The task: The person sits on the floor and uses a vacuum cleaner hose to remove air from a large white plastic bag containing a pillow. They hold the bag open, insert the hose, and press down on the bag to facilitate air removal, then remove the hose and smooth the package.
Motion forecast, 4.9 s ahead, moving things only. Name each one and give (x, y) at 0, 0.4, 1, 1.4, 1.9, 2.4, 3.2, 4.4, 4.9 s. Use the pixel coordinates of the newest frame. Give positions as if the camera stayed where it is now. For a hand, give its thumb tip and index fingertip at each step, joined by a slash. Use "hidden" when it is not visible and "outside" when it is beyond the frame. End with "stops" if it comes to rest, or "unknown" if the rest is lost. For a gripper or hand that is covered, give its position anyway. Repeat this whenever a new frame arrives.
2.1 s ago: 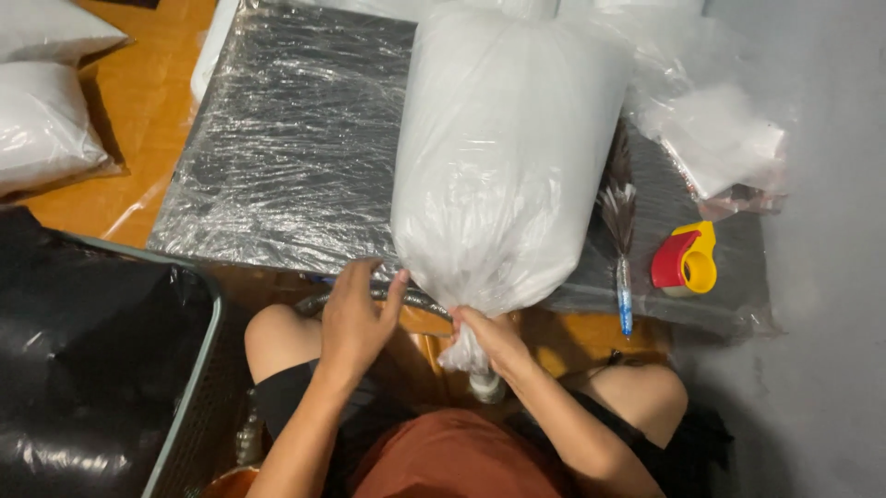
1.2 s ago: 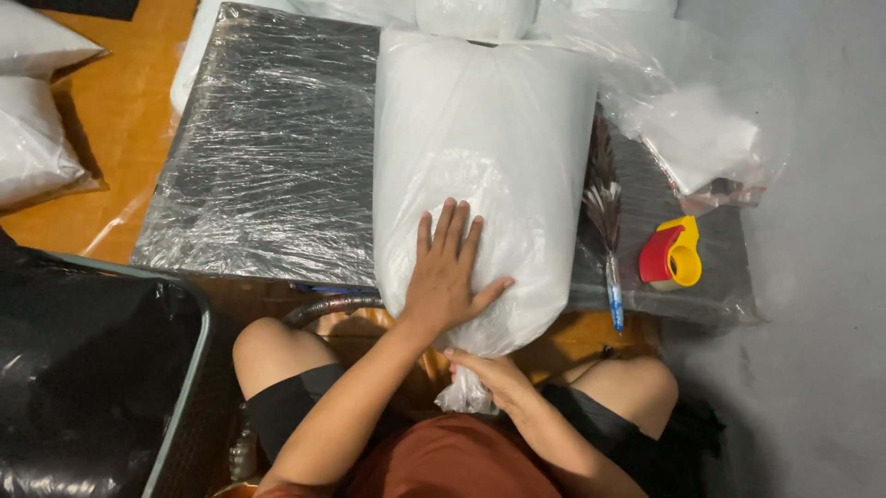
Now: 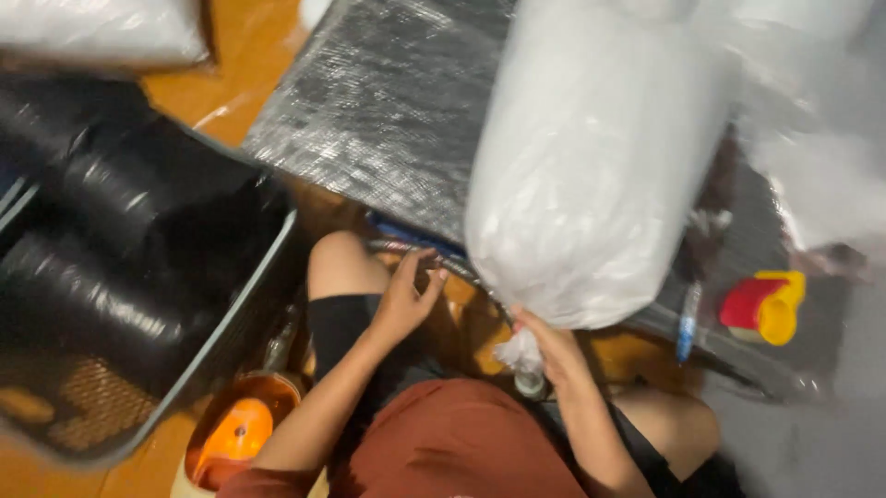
white pillow in plastic bag: (592, 169) (593, 165) (551, 207) (586, 164) (598, 172) (596, 174) (596, 166) (592, 153) (591, 153)
ribbed vacuum hose with grey nozzle: (450, 266) (468, 291) (466, 323) (464, 312) (463, 276) (457, 260) (540, 381) hidden hidden
left hand: (443, 273)/(431, 250) (305, 322)/(308, 314) (234, 474)/(227, 475) outside/(260, 497) unknown
right hand: (514, 308)/(518, 320) (531, 300)/(537, 313) (533, 289)/(545, 302) (524, 291)/(529, 300) (514, 305)/(518, 317) (522, 305)/(526, 320) (510, 308)/(508, 314) (503, 313)/(510, 338) (505, 312)/(511, 336)

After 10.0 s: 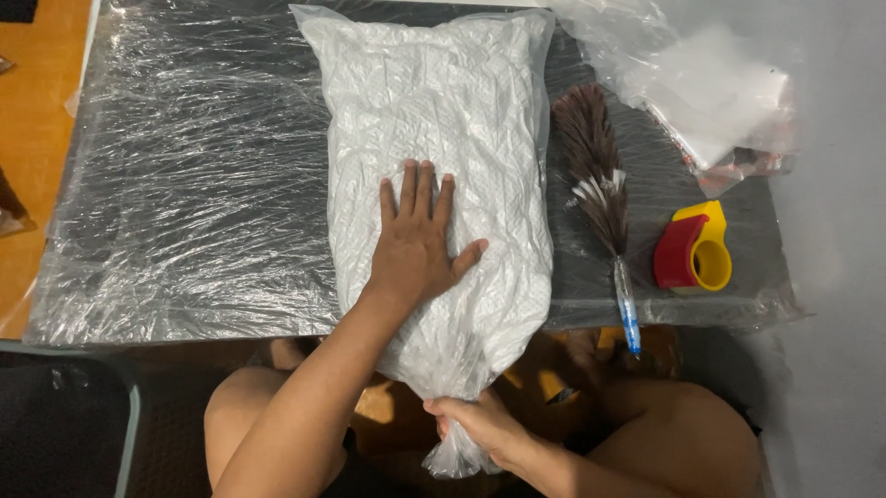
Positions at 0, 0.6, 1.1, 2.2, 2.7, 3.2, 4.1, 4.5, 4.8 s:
right hand: (429, 404)/(446, 429) (430, 403)/(446, 429) (430, 404)/(447, 427) (430, 402)/(447, 426) (430, 401)/(446, 421) (431, 401)/(444, 415) (431, 401)/(447, 420) (431, 402)/(442, 411) (432, 400)/(448, 421)

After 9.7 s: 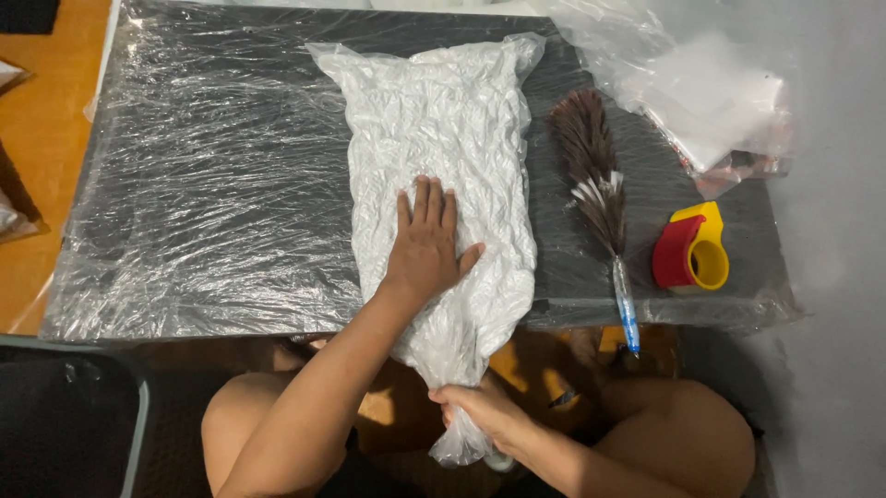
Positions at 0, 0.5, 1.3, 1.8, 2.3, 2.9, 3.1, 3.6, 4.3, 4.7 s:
white pillow in plastic bag: (440, 212) (440, 214) (444, 212) (455, 211) (452, 196) (432, 202) (425, 196) (419, 195) (425, 203) (427, 206)
ribbed vacuum hose with grey nozzle: (498, 461) (500, 463) (502, 465) (512, 465) (525, 448) (509, 445) (501, 442) (501, 444) stops
left hand: (484, 246)/(451, 192) (482, 241)/(449, 184) (369, 211)/(355, 225) (405, 193)/(373, 206) (393, 171)/(362, 190) (568, 305)/(534, 230) (556, 318)/(533, 245) (550, 316)/(527, 253) (509, 266)/(466, 202) (502, 266)/(459, 204)
right hand: (433, 393)/(448, 414) (434, 391)/(451, 414) (438, 389)/(455, 409) (448, 390)/(467, 409) (452, 382)/(471, 397) (446, 389)/(449, 393) (455, 387)/(452, 385) (461, 384)/(459, 384) (431, 383)/(444, 398) (429, 384)/(442, 398)

